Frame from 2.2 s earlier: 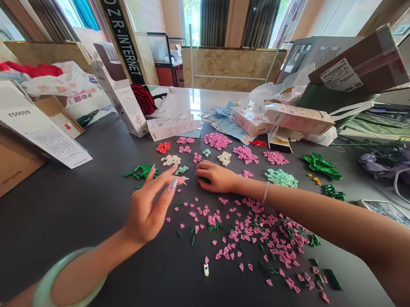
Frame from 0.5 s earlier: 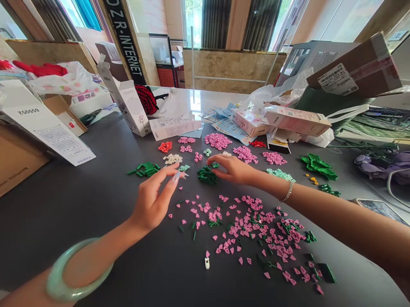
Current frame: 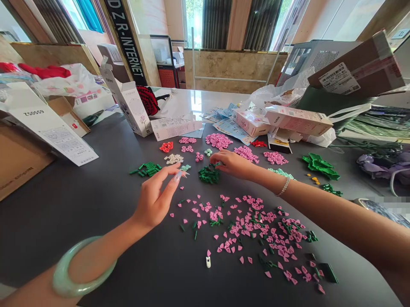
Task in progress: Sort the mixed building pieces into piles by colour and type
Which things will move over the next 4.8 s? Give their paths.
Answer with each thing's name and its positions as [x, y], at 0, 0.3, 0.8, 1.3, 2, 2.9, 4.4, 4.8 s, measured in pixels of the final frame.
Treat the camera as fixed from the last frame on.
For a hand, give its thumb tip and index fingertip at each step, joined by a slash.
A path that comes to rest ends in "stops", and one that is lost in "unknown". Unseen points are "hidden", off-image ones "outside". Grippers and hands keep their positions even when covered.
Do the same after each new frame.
left hand: [178, 176]/[183, 176] [178, 178]/[184, 177] [178, 177]/[182, 175] [176, 173]/[179, 173] [187, 203]/[177, 195] [186, 207]/[183, 207] [189, 183]/[184, 194] [185, 184]/[182, 193]
right hand: [217, 167]/[212, 167] [217, 169]/[211, 169] [201, 177]/[204, 172] [199, 176]/[201, 168] [225, 204]/[226, 209] [196, 221]/[200, 230] [267, 210]/[263, 223] [276, 209]/[273, 219]

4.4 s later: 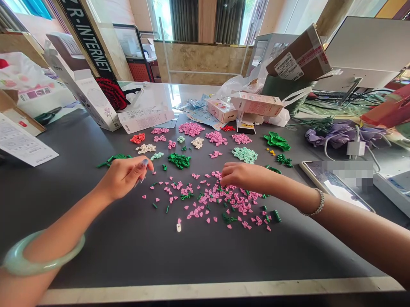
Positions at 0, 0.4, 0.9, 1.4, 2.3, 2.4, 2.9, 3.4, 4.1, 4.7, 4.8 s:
green tube piece: hidden hidden [228, 183] [260, 173] hidden hidden hidden hidden hidden hidden hidden
green tube piece: hidden hidden hidden hidden [248, 191] [248, 191] [247, 185] [267, 172] hidden hidden hidden
right hand: [229, 180]/[227, 191] [237, 178]/[236, 187] [236, 180]/[236, 189] [258, 171]/[258, 174] [248, 195]/[251, 192] [248, 196]/[248, 192] [249, 187]/[249, 189] [266, 171]/[266, 174] [258, 181]/[260, 188] [270, 196]/[269, 198] [271, 194]/[273, 196]

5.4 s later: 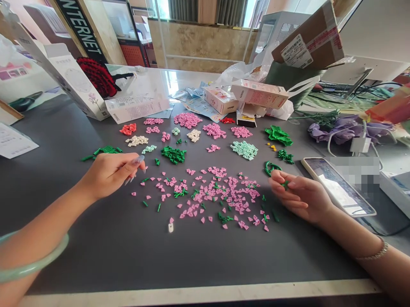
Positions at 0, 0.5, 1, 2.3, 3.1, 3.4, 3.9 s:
left hand: [138, 160]/[140, 173] [138, 161]/[140, 172] [139, 160]/[139, 173] [91, 171]/[92, 138] [111, 184]/[109, 141] [118, 178]/[113, 141] [125, 162]/[125, 142]
right hand: [288, 188]/[286, 184] [270, 212]/[277, 210] [274, 220]/[272, 217] [121, 170]/[121, 167] [127, 169]/[125, 156] [123, 168]/[127, 160] [111, 160]/[118, 156]

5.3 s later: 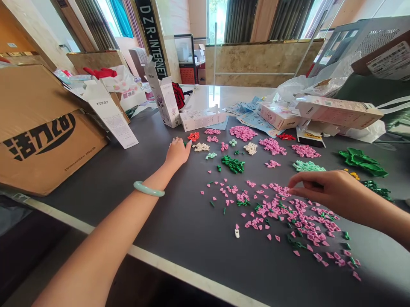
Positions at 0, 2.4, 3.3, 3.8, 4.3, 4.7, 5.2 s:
short green rod: [212, 204] [212, 204] hidden hidden [202, 160] [199, 158] [198, 157]
left hand: [192, 144]/[187, 140] [208, 172]/[205, 174] [217, 197]/[207, 200] [216, 192]/[206, 195] [208, 155]/[202, 169] [206, 152]/[198, 164] [201, 151]/[199, 163]

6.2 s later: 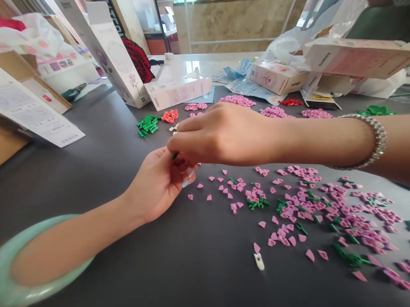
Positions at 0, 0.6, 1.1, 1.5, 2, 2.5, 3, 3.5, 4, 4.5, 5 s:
short green rod: hidden hidden hidden hidden hidden [237, 159] [250, 162] [258, 169] [267, 184] [276, 200] [282, 201]
thin green rod: [174, 156] hidden hidden hidden hidden hidden hidden hidden hidden [269, 198] [274, 198]
small green peg: hidden hidden [193, 161] hidden hidden hidden hidden hidden hidden [263, 196] [267, 195]
left hand: [183, 147]/[186, 159] [192, 153]/[192, 166] [200, 147]/[204, 175] [205, 158]/[213, 182] [219, 155]/[231, 175] [228, 151]/[246, 168] [238, 156]/[259, 174] [248, 165]/[266, 178] [262, 173]/[290, 184] [269, 172]/[304, 179] [282, 217]/[303, 179]
right hand: [191, 145]/[186, 155] [198, 147]/[198, 155] [204, 157]/[205, 158] [218, 157]/[219, 167] [229, 150]/[214, 153] [259, 146]/[247, 140] [314, 171]/[308, 178] [314, 178]/[309, 184] [320, 174]/[319, 180] [324, 170]/[314, 175] [327, 169]/[320, 177]

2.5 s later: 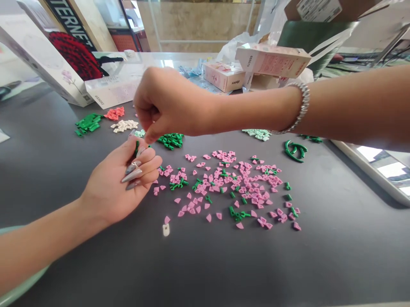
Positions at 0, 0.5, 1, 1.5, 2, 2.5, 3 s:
short green rod: [136, 148] [148, 150] [155, 155] [159, 166] [162, 178] [161, 177] [159, 177]
small green peg: hidden hidden hidden hidden [231, 158] [228, 156] [209, 142]
left hand: [142, 143]/[135, 154] [152, 147]/[145, 158] [162, 154]/[151, 161] [169, 159]/[172, 163] [169, 157]/[188, 159] [168, 192]/[189, 160] [168, 168]/[187, 160]
right hand: [155, 135]/[152, 132] [225, 155]/[222, 161] [227, 161]/[225, 167] [232, 157]/[235, 162] [234, 154]/[232, 159] [233, 153]/[234, 160] [212, 142]/[213, 148]

